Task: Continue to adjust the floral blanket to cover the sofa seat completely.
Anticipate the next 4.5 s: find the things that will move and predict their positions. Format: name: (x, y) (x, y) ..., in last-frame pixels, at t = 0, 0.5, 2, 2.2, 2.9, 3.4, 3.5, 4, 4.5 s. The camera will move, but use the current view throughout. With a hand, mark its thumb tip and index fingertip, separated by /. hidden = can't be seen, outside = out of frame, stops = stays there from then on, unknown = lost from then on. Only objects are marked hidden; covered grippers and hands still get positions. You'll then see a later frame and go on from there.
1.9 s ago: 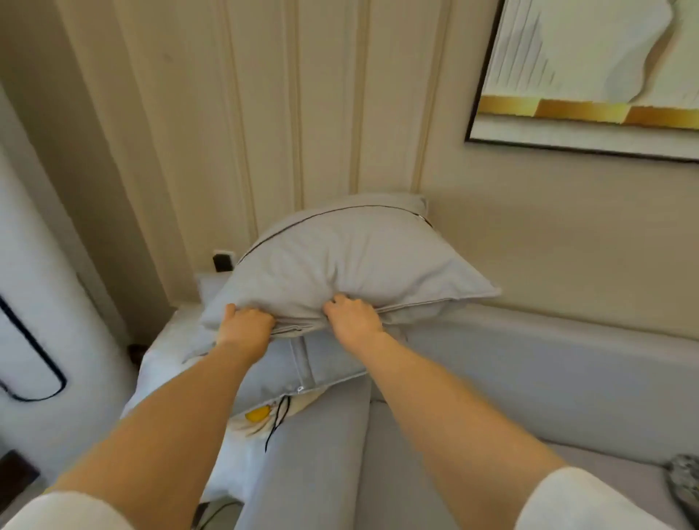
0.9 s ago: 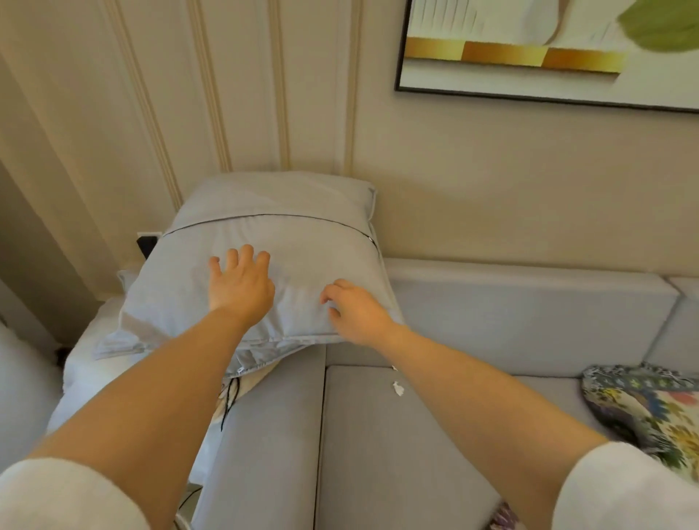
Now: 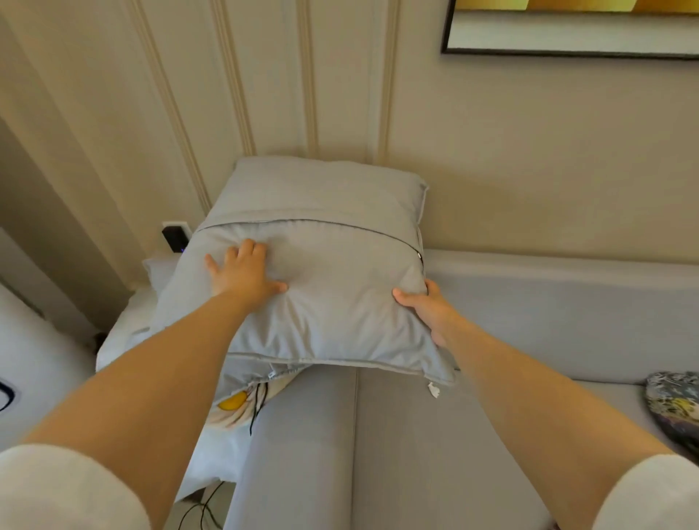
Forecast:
gray cushion with dark zipper: (311, 262) (281, 225) hidden hidden hidden hidden hidden hidden hidden
floral fringed blanket: (675, 404) (675, 404) (675, 404) (675, 404) outside outside outside (617, 481) (548, 438)
left hand: (284, 280)/(262, 251) (214, 175)/(210, 182) (635, 469)/(625, 461) (649, 524)/(637, 515) outside/(596, 527) (484, 409)/(478, 395) (478, 435)/(467, 397) (447, 437)/(440, 430) (461, 439)/(458, 428)
right hand: (389, 292)/(410, 283) (383, 218)/(396, 225) outside outside (638, 527)/outside (572, 405)/(560, 400) (558, 430)/(551, 427) (517, 433)/(514, 431) (442, 396)/(461, 394)

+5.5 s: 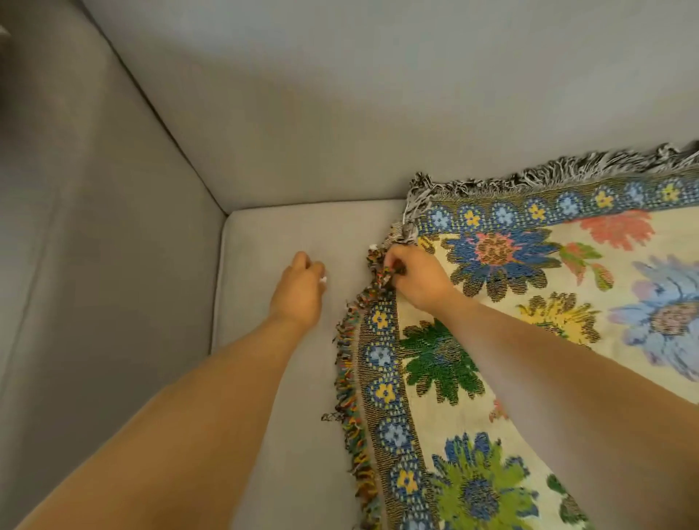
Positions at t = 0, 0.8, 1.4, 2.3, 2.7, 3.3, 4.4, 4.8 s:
floral fringed blanket: (546, 350) (632, 361) (572, 341) (500, 366) (459, 356) (575, 463) (527, 527) outside
left hand: (317, 277)/(314, 279) (442, 274)/(431, 281) (359, 266)/(344, 253) (307, 260)/(277, 250) (249, 247)/(231, 234) (294, 415)/(270, 383) outside outside
right hand: (397, 277)/(385, 273) (460, 304)/(460, 294) (446, 281)/(446, 243) (420, 252)/(422, 211) (389, 229)/(384, 221) (434, 374)/(422, 329) outside outside

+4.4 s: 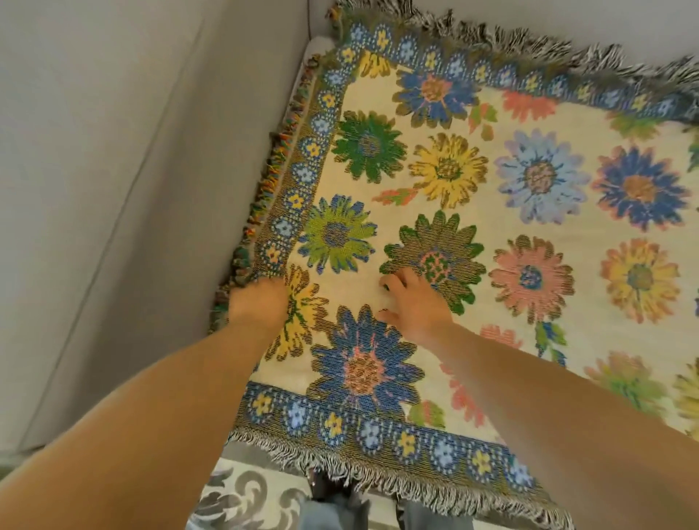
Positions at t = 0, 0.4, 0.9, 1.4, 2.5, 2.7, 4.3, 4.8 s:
floral fringed blanket: (491, 268) (488, 284) (505, 283) (672, 310) (452, 229) (448, 234) outside outside
left hand: (273, 304)/(269, 284) (255, 321)/(261, 313) (248, 322)/(253, 318) (318, 159)/(326, 172) (350, 60)/(362, 43) (355, 59)/(360, 48) unknown
right hand: (380, 310)/(382, 281) (392, 313)/(372, 287) (376, 328)/(357, 293) (514, 196)/(492, 188) (445, 93)/(451, 73) (446, 84)/(446, 78) unknown

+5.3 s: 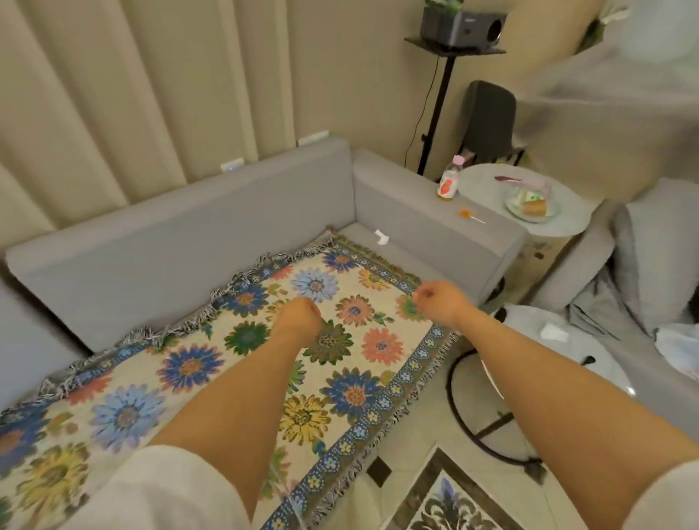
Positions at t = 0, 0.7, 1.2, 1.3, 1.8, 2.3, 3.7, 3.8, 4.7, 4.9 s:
floral fringed blanket: (218, 388) (218, 388) (343, 292) (338, 298) (341, 291) (342, 286) outside stops
larger crumpled white tissue: (381, 237) (381, 237) (381, 237) (381, 237) (381, 237) (381, 237) (285, 222) (251, 249) hidden hidden
left hand: (308, 316)/(316, 323) (337, 234)/(340, 235) (332, 256)/(330, 251) (329, 263)/(325, 254) (335, 270)/(335, 255) (322, 254)/(319, 237) (270, 225)/(274, 235) (229, 246)/(249, 256) unknown
right hand: (414, 295)/(417, 315) (396, 214)/(398, 224) (363, 242)/(364, 243) (359, 248)/(361, 245) (374, 247)/(374, 248) (356, 244)/(347, 240) (293, 209)/(283, 216) (266, 228)/(255, 237) outside unknown

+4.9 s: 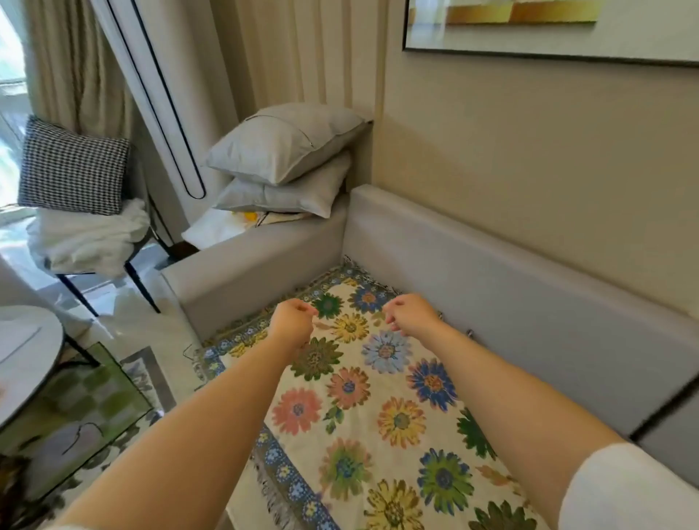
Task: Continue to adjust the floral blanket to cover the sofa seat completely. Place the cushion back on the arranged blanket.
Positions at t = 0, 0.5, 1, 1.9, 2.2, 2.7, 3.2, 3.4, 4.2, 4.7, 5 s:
gray cushion with dark zipper: (286, 142) (286, 142) (277, 144) (342, 137) (417, 215) (437, 290) (416, 288) stops
gray cushion with fabric seam: (286, 193) (286, 193) (286, 193) (286, 193) (286, 193) (286, 193) (286, 193) (286, 193) (277, 177) (277, 144) (294, 160)
left hand: (305, 312)/(317, 317) (236, 183)/(231, 182) (209, 155)/(207, 156) (278, 79)/(279, 45) (354, 139)/(376, 105) (405, 215)/(426, 192) (353, 212)/(362, 208) (323, 194)/(330, 197) (249, 180)/(255, 177) (239, 140)/(247, 139) (272, 98)/(279, 80)
right hand: (388, 306)/(383, 318) (296, 183)/(302, 194) (265, 136)/(289, 154) (329, 80)/(337, 70) (404, 136)/(420, 125) (453, 221)/(459, 218) (416, 245)/(430, 234) (357, 199)/(372, 194) (290, 178)/(307, 194) (288, 105)/(283, 105) (305, 90)/(294, 87)

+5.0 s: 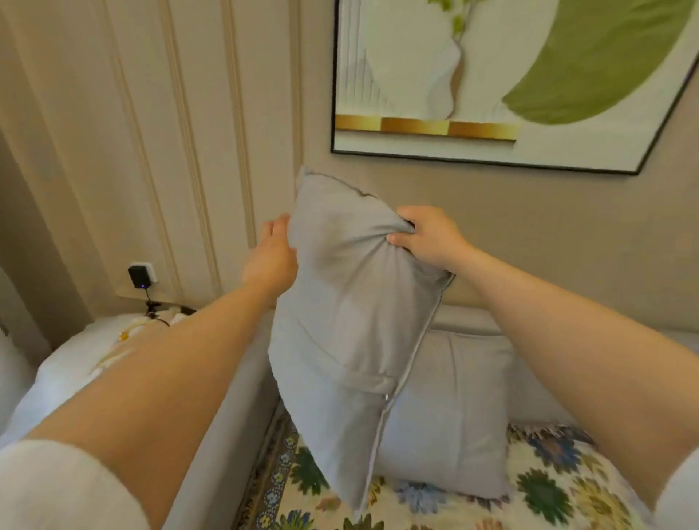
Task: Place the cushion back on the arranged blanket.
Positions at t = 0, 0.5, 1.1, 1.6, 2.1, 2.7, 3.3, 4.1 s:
gray cushion with fabric seam: (349, 328) outside outside outside outside outside outside outside
left hand: (290, 247)/(285, 216) (629, 410)/(631, 360) outside outside outside outside outside outside
right hand: (386, 236)/(397, 240) outside outside outside outside outside outside outside

